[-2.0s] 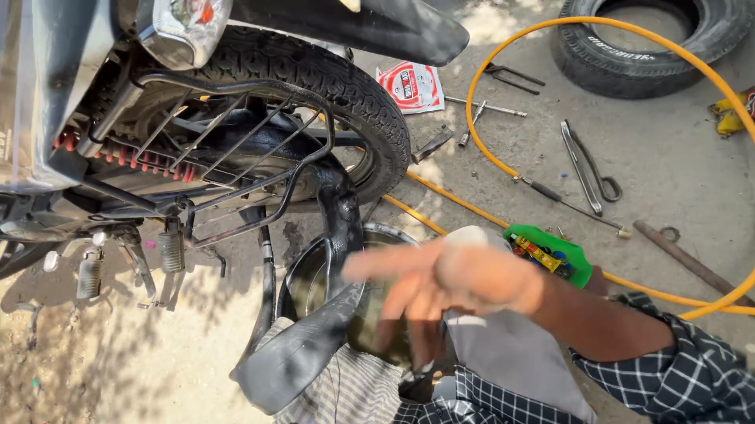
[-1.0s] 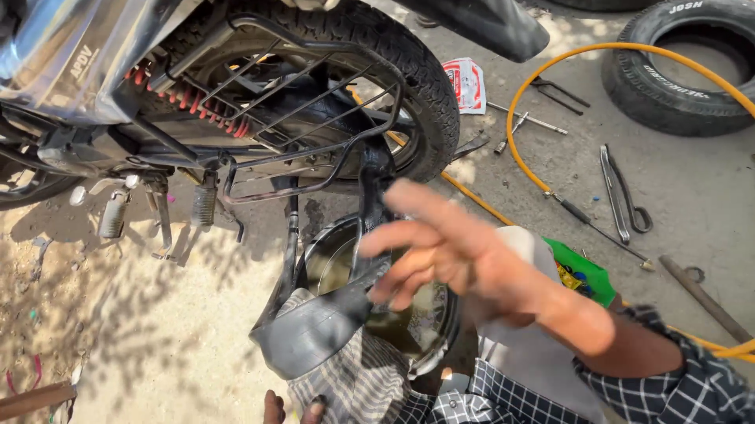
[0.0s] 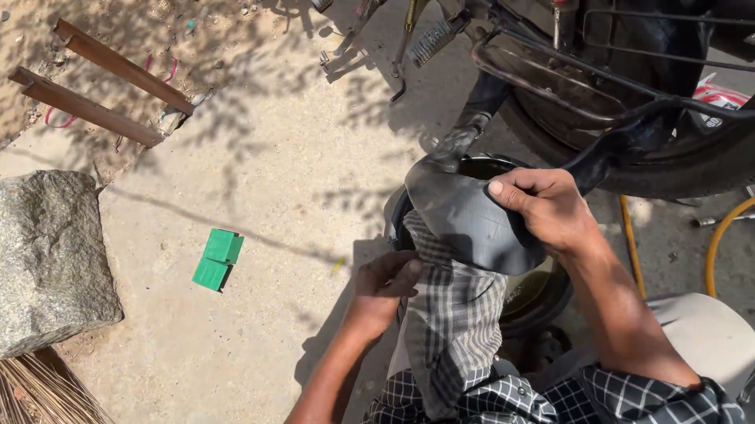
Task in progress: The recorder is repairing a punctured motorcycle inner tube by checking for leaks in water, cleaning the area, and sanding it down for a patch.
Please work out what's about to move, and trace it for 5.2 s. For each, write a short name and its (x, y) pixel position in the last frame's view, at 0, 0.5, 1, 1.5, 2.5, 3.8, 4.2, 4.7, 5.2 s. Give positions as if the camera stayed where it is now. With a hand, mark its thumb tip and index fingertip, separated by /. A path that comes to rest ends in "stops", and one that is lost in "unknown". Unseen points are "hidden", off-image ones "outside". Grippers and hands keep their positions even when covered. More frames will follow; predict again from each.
black rubber inner tube: (472, 221) (509, 222) (532, 223) outside (707, 199) (555, 204) (558, 206) (548, 195) (545, 190)
orange sanding block with reddish sandpaper: hidden hidden hidden outside hidden (657, 228) (643, 240) (591, 262) (608, 245)
left hand: (422, 266)/(422, 255) (491, 243)/(507, 244) (516, 241)/(547, 242) (466, 185)/(479, 174) (553, 206)/(573, 212) (565, 225)/(570, 228) (566, 225)/(575, 218) (556, 214)/(565, 209) (550, 208)/(557, 199)
right hand: (491, 190)/(487, 190) (536, 210)/(531, 206) (582, 214)/(576, 203) outside unknown

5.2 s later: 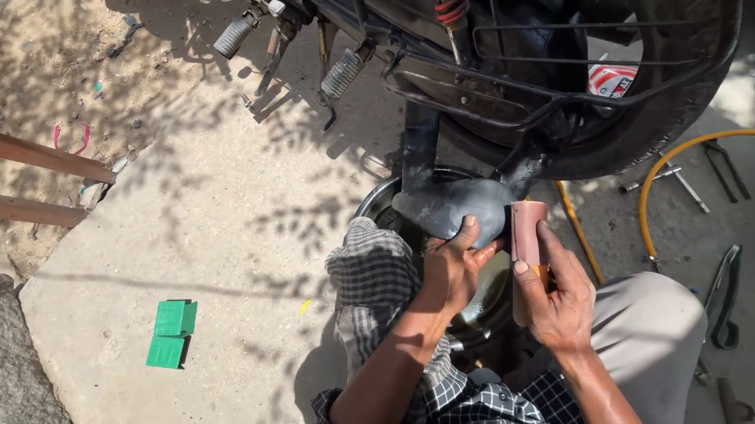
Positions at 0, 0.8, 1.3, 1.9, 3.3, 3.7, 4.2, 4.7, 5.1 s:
orange sanding block with reddish sandpaper: (530, 245) (545, 203) (508, 261) (546, 189) (522, 192) (526, 179) (560, 215) (524, 263) (518, 263)
left hand: (474, 219)/(480, 207) (479, 226)/(486, 221) (473, 224)/(483, 218) (475, 227)/(482, 234) (500, 257)/(499, 239) (496, 254)/(497, 238) (495, 252)/(498, 239) (493, 251)/(495, 243) (492, 251)/(493, 245)
right hand: (520, 266)/(545, 225) (514, 234)/(538, 195) (498, 268)/(521, 230) (524, 218)/(549, 177) (515, 225)/(530, 184) (515, 221)/(532, 179) (529, 240)/(552, 201) (516, 264)/(535, 224) (512, 267)/(529, 229)

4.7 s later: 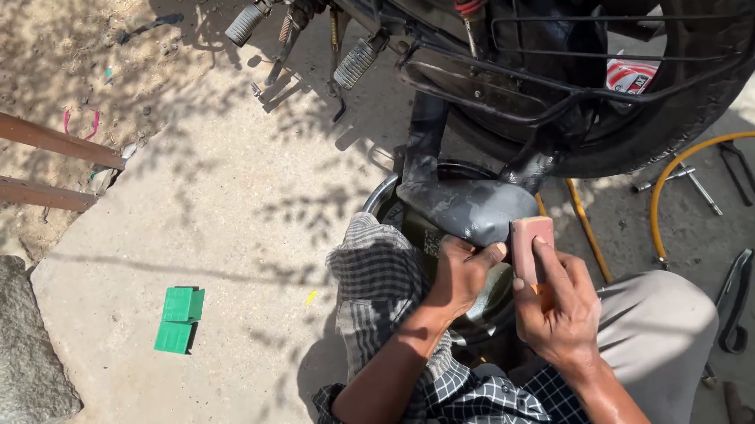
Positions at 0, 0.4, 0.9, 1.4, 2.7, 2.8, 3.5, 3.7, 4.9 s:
orange sanding block with reddish sandpaper: (532, 258) (526, 257) (532, 193) (525, 257) (540, 174) (578, 190) (545, 178) (536, 245) (556, 191)
left hand: (500, 245)/(503, 237) (499, 245)/(500, 239) (506, 251)/(505, 250) (499, 246)/(500, 231) (508, 246)/(512, 236) (508, 242)/(509, 228) (505, 246)/(507, 253) (502, 245)/(507, 247) (515, 253)/(523, 248)
right hand: (523, 259)/(545, 218) (519, 261)/(538, 224) (522, 219)/(542, 181) (514, 266)/(533, 228) (530, 211)/(552, 171) (543, 209)/(571, 170) (532, 212)/(552, 175) (536, 248)/(562, 211) (540, 221)/(564, 185)

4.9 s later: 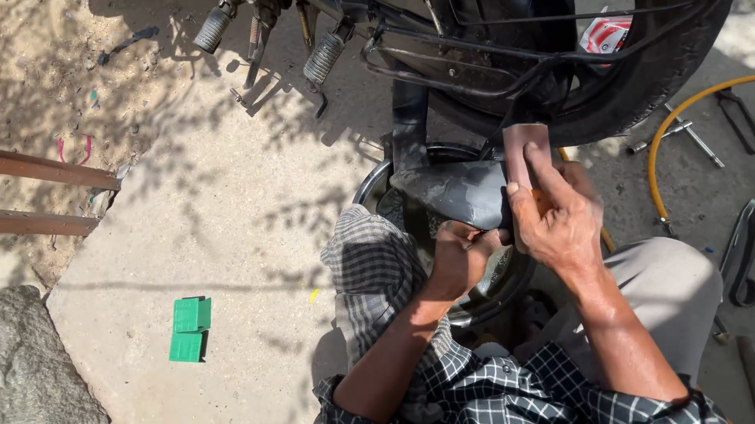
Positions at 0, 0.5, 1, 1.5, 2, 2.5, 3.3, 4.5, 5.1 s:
orange sanding block with reddish sandpaper: (527, 166) (567, 152) (541, 204) (522, 241) (527, 195) (534, 153) (531, 151) (517, 234) (526, 171)
left hand: (498, 233)/(505, 227) (505, 230)/(506, 214) (496, 222)/(500, 206) (498, 226)/(504, 214) (501, 233)/(505, 226) (498, 231)/(504, 230) (504, 233)/(498, 247) (492, 225)/(498, 219) (502, 229)/(509, 227)
right hand: (515, 198)/(535, 159) (534, 187)/(556, 150) (521, 220)/(543, 184) (512, 242)/(528, 206) (514, 222)/(529, 184) (520, 188)/(539, 147) (518, 190)/(534, 152) (507, 252)/(524, 214) (518, 204)/(534, 168)

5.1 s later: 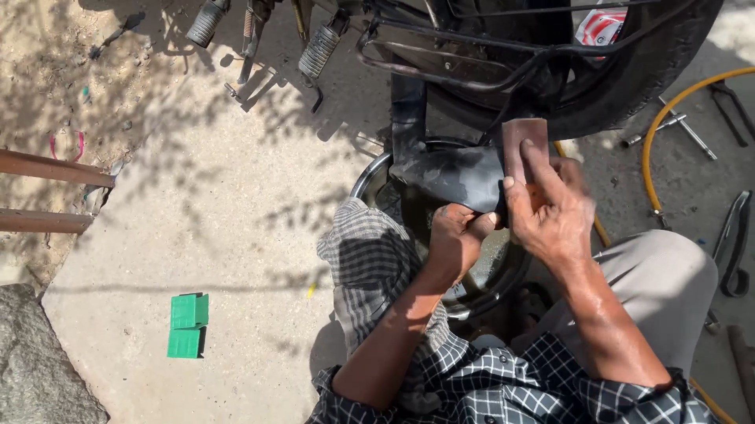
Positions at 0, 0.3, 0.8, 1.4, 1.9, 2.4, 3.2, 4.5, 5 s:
black rubber inner tube: (455, 177) (468, 175) (455, 181) (466, 175) (471, 188) (459, 185) (464, 186) (480, 196) (480, 187)
orange sanding block with reddish sandpaper: (526, 161) (524, 214) (528, 159) (553, 202) (527, 226) (526, 166) (535, 177) (579, 178) (572, 200)
left hand: (500, 220)/(507, 218) (495, 216)/(503, 217) (504, 229)/(497, 242) (501, 220)/(500, 224) (502, 226)/(499, 234) (507, 233)/(505, 237) (506, 238)/(504, 241) (507, 234)/(503, 242) (497, 228)/(501, 215)
right hand: (518, 195)/(535, 158) (506, 234)/(519, 198) (520, 190)/(536, 151) (533, 221)/(555, 184) (512, 246)/(524, 210) (518, 196)/(533, 157) (527, 201)/(544, 166) (548, 199)/(575, 163) (555, 221)/(583, 184)

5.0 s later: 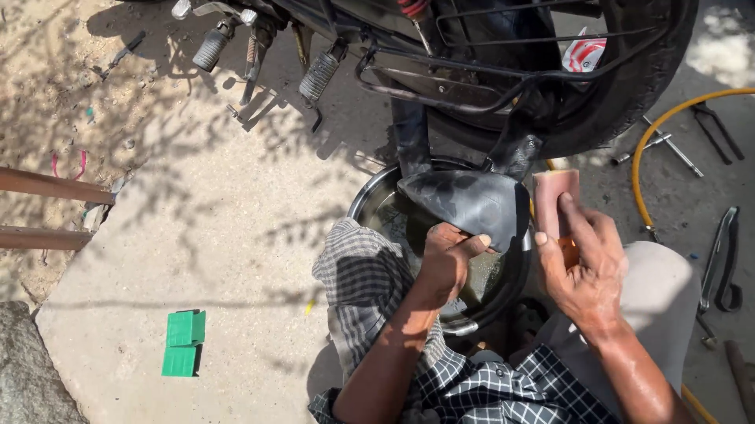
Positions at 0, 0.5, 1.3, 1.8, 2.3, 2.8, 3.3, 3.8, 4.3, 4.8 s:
orange sanding block with reddish sandpaper: (556, 214) (517, 228) (518, 243) (515, 219) (535, 167) (539, 214) (517, 255) (530, 200) (552, 177) (590, 183)
left hand: (486, 243)/(489, 230) (489, 248)/(492, 242) (489, 242)/(493, 227) (494, 244)/(498, 230) (496, 240)/(497, 228) (494, 236)/(495, 222) (498, 243)/(501, 239) (503, 252)/(504, 256) (505, 248)/(514, 240) (505, 244)/(510, 240)
right hand: (540, 235)/(565, 198) (508, 249)/(519, 212) (515, 254)/(530, 217) (507, 236)/(522, 202) (520, 206)/(540, 171) (517, 232)/(538, 199) (511, 257)/(526, 223) (516, 225)/(531, 191) (531, 205)/(551, 172) (569, 197)/(596, 165)

